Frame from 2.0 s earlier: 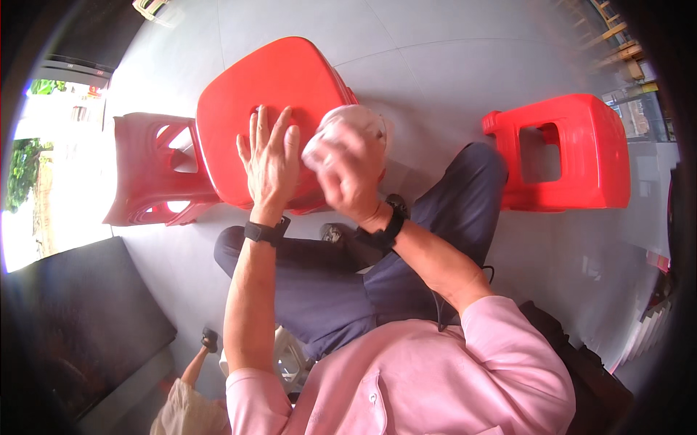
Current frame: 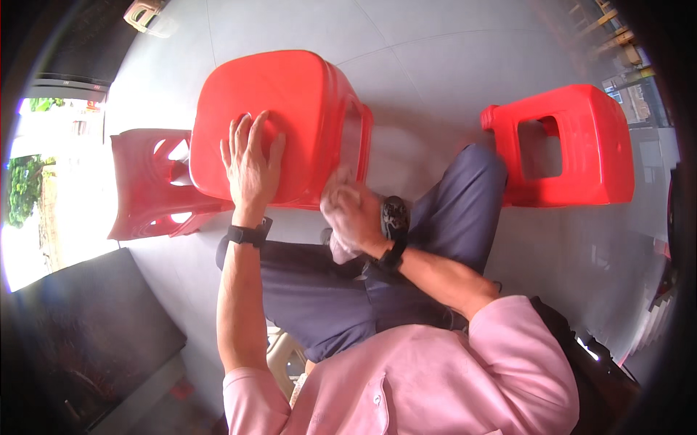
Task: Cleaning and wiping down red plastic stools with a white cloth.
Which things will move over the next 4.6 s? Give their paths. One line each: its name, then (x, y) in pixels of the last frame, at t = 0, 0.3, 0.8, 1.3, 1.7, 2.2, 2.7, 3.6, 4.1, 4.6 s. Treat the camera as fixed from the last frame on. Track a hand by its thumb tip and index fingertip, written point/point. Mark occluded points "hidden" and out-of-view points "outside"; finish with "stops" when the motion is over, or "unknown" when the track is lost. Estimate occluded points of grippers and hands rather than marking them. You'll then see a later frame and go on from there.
white cloth: (342, 217) (344, 145) (367, 196) (359, 192) (334, 208) (358, 204) (335, 185) (369, 120) (365, 131) (373, 201)
right hand: (345, 195)/(338, 188) (329, 175)/(334, 159) (365, 180)/(365, 179) (349, 182)/(351, 181) (336, 188)/(332, 184) (352, 188)/(351, 195) (332, 174)/(332, 166) (358, 104)/(355, 106) (354, 143)/(359, 127) (382, 174)/(385, 177)

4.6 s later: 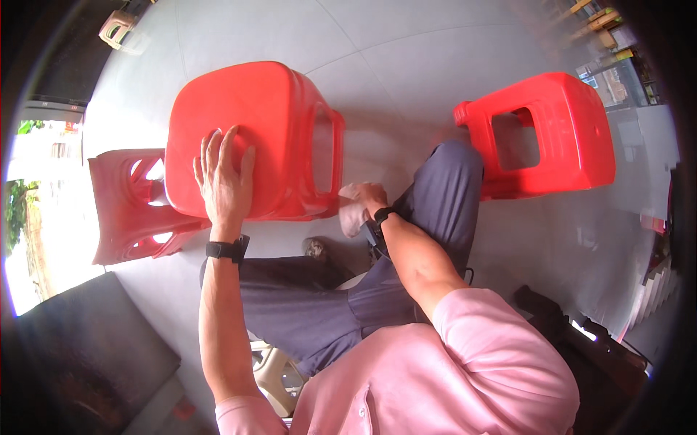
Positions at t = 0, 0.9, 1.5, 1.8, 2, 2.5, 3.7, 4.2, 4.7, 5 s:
red plastic stool: (251, 141) (251, 143) (249, 143) (242, 147) (243, 143) (239, 147) (243, 148) (223, 161) (238, 151) (229, 159)
white cloth: (351, 209) (346, 155) (340, 201) (348, 160) (339, 107) (316, 129) (322, 77) (272, 141) (274, 70) (272, 78)
left hand: (254, 146)/(238, 123) (240, 167)/(224, 144) (249, 152)/(233, 129) (244, 160)/(227, 137) (252, 156)/(235, 133) (251, 153)/(232, 132) (254, 145)/(239, 125) (202, 158)/(197, 142) (204, 160)/(198, 144) (230, 186)/(190, 205)
right hand: (357, 181)/(360, 184) (332, 152)/(329, 164) (331, 191)/(337, 197) (351, 140)/(353, 145) (338, 101)/(337, 105) (313, 148)/(311, 137) (319, 81)/(321, 75) (267, 151)/(273, 134) (251, 78)/(260, 68) (256, 72)/(268, 58)

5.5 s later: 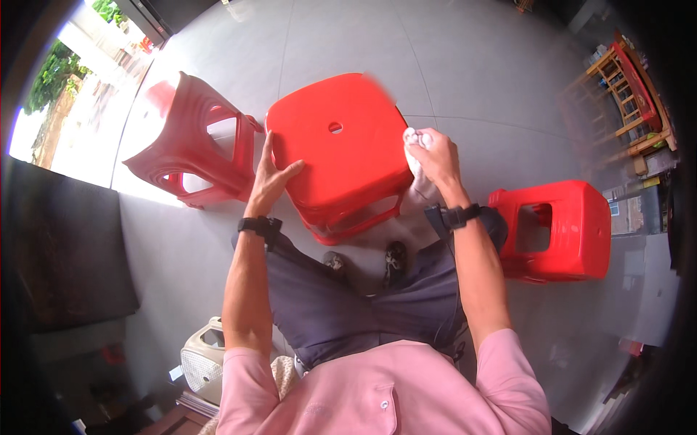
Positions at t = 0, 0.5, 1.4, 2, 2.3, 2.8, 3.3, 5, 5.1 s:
red plastic stool: (338, 150) (339, 151) (345, 150) (354, 151) (353, 154) (341, 155) (361, 152) (340, 153) (367, 155)
white cloth: (417, 158) (407, 153) (420, 163) (365, 216) (406, 181) (377, 220) (400, 217) (408, 185) (426, 193)
left hand: (302, 162)/(275, 128) (341, 157)/(326, 133) (331, 156)/(318, 133) (333, 156)/(320, 134) (331, 157)/(319, 135) (323, 158)/(313, 136) (326, 157)/(316, 136) (321, 154)/(310, 133) (334, 153)/(323, 132)
right hand: (411, 136)/(418, 135) (414, 129)/(422, 124) (412, 162)/(415, 157) (346, 226)/(354, 208) (398, 194)/(412, 180) (396, 207)/(391, 207) (401, 197)/(397, 203) (434, 166)/(426, 167) (433, 177)/(426, 178)

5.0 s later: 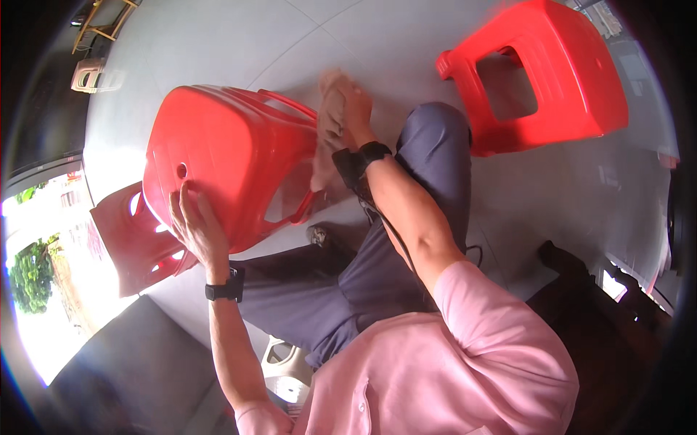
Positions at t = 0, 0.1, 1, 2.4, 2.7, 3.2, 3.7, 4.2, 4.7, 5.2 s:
red plastic stool: (223, 169) (249, 147) (236, 152) (213, 171) (215, 160) (213, 162) (212, 165) (209, 175) stops
white cloth: (330, 125) (364, 113) (328, 109) (329, 126) (330, 134) (346, 158) (334, 161) (233, 111) (289, 148) (232, 79)
left hand: (205, 191)/(188, 177) (214, 180)/(196, 166) (211, 188)/(194, 173) (231, 164)/(204, 147) (240, 157)/(212, 139) (234, 169)/(207, 148) (231, 166)/(204, 147) (234, 156)/(206, 140) (235, 154)/(207, 138) (246, 173)/(217, 145)
right hand: (344, 86)/(339, 91) (359, 91)/(355, 97) (323, 104)/(329, 115) (322, 104)/(320, 110) (323, 131)/(331, 132) (344, 150)/(339, 154) (330, 150)/(330, 153) (236, 118)/(239, 102) (285, 152)/(294, 136) (219, 82)/(230, 67)

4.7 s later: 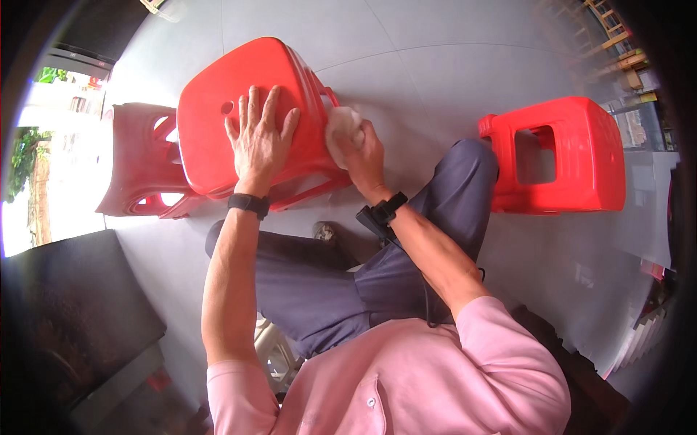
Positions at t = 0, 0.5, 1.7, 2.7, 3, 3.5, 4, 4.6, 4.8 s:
red plastic stool: (259, 122) (266, 114) (278, 119) (279, 111) (277, 115) (276, 118) (283, 116) (282, 109) (266, 115)
white cloth: (343, 133) (335, 46) (370, 168) (374, 200) (368, 178) (367, 179) (366, 183) (373, 153) (354, 117)
left hand: (297, 113)/(275, 87) (308, 132)/(292, 94) (301, 130)/(286, 95) (311, 127)/(297, 93) (306, 130)/(291, 97) (302, 131)/(287, 97) (308, 128)/(294, 95) (306, 132)/(293, 96) (293, 142)/(281, 105)
right hand: (340, 134)/(350, 125) (326, 41)/(335, 37) (372, 152)/(377, 155) (366, 185)/(370, 187) (365, 165)/(368, 165) (360, 171)/(361, 175) (360, 165)/(362, 170) (372, 132)/(372, 132) (355, 101)/(355, 104)

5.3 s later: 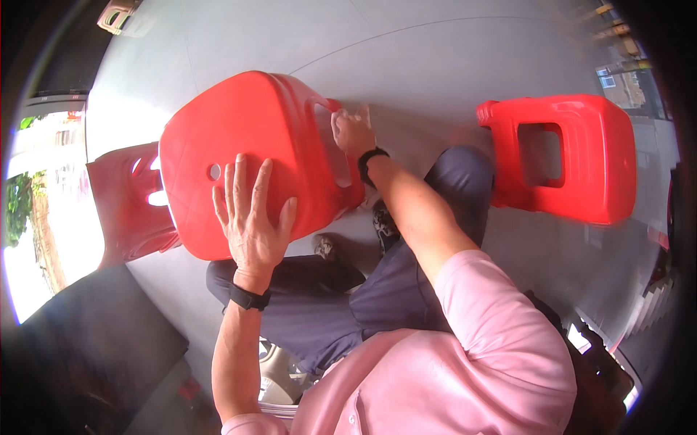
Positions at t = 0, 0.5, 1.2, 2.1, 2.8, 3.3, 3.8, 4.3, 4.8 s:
red plastic stool: (253, 163) (241, 177) (251, 167) (249, 167) (243, 173) (238, 180) stops
white cloth: (345, 123) (352, 194) (347, 111) (312, 99) (322, 104) (351, 179) (343, 234) (318, 217) (388, 203)
left hand: (284, 199)/(264, 160) (274, 196)/(255, 163) (279, 200)/(260, 163) (284, 196)/(262, 159) (295, 186)/(269, 152) (294, 192)/(273, 168) (348, 253)/(332, 206) (300, 259)/(259, 235) (352, 242)/(328, 210)
right hand: (335, 120)/(341, 120) (347, 178)/(353, 176) (329, 120)/(327, 117) (308, 91)/(305, 90) (323, 108)/(318, 90) (357, 166)/(348, 142) (350, 240)/(323, 193) (370, 234)/(356, 206) (434, 178)/(420, 139)

